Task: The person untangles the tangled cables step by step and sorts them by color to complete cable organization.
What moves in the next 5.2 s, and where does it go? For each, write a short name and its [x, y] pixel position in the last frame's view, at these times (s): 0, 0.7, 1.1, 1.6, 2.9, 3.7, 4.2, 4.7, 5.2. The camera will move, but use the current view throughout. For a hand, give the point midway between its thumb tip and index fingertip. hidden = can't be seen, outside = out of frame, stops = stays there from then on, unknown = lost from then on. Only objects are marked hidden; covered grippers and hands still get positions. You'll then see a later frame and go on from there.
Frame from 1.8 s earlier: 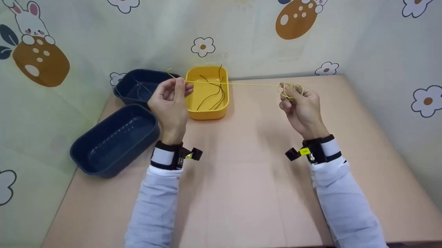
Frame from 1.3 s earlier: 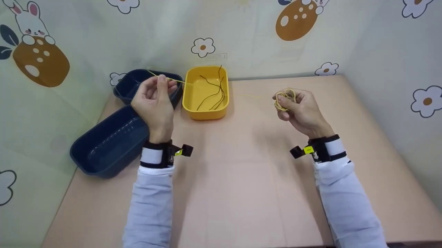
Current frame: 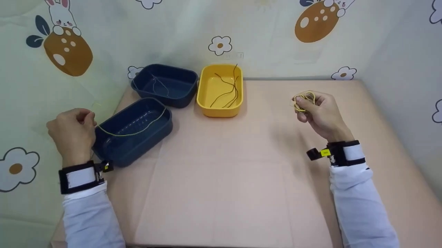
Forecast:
tangled yellow cable: [304, 102] [301, 103] [288, 106] [278, 111] [286, 108] [311, 94] [312, 96] [310, 95] [304, 98]
yellow cable: [133, 134] [141, 138] [134, 145] stops
thin pink cable: hidden hidden hidden [267, 111] [259, 95] [267, 99] [236, 95] [197, 74] [171, 69]
left hand: [88, 115] [118, 119] [198, 98] [261, 113] [242, 97] [232, 110] [213, 96] [185, 82] [155, 72]
right hand: [292, 103] [288, 104] [276, 108] [266, 112] [275, 112] [300, 95] [299, 96] [298, 95] [293, 98]

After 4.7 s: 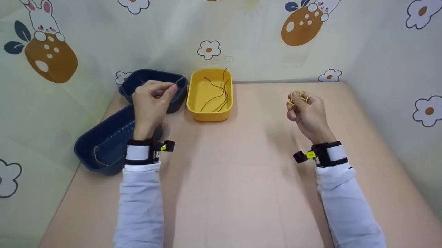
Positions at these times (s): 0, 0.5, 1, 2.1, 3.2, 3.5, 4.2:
tangled yellow cable: [298, 98] [292, 101] [288, 102] [270, 109] [269, 112] [274, 109] [278, 105]
thin pink cable: [185, 79] [159, 74] [148, 82] [149, 91] stops
left hand: [173, 87] [143, 78] [148, 90] [242, 111] [243, 105] [238, 103] [223, 99]
right hand: [287, 98] [281, 100] [277, 103] [259, 112] [258, 115] [263, 111] [268, 107]

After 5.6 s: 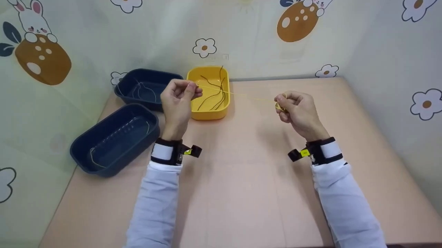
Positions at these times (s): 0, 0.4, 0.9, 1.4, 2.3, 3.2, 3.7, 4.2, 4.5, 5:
tangled yellow cable: [280, 106] [275, 119] [287, 98] [288, 97] [286, 95] [275, 106] [273, 107] [271, 108] [271, 109] [265, 110]
yellow cable: [236, 94] [224, 100] [234, 90] [235, 91] [236, 102] [171, 101] [117, 105] [118, 119] [126, 133] [117, 138]
left hand: [192, 85] [177, 82] [183, 84] [181, 88] [194, 127] [140, 114] [62, 122] [76, 144] [97, 150] [166, 108]
right hand: [272, 102] [266, 120] [280, 97] [281, 93] [280, 91] [266, 105] [265, 106] [263, 108] [263, 108] [259, 109]

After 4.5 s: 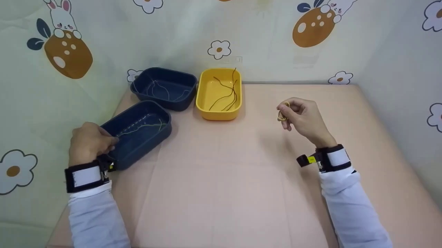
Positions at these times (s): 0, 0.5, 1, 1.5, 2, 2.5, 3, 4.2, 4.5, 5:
tangled yellow cable: [283, 112] [277, 113] [271, 114] [271, 113] [268, 113] [264, 104] [253, 107] [246, 92] [258, 95] [244, 102]
left hand: [111, 143] [180, 106] [260, 121] [250, 108] [243, 102] [234, 96] [223, 91] [199, 83] [217, 109] [203, 118]
right hand: [275, 111] [271, 112] [262, 116] [263, 116] [265, 120] [275, 112] [267, 118] [283, 104] [294, 96] [281, 103]

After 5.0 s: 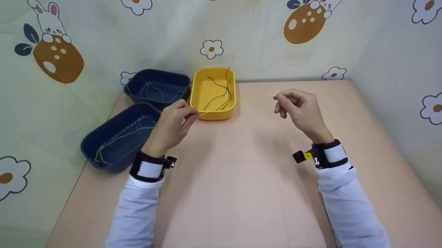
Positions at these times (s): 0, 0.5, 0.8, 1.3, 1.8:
tangled yellow cable: [236, 101] [170, 94] [134, 106] [124, 125] [140, 129]
left hand: [195, 118] [136, 125] [99, 141] [87, 155] [116, 149]
right hand: [274, 100] [270, 102] [269, 104] [266, 106] [265, 110]

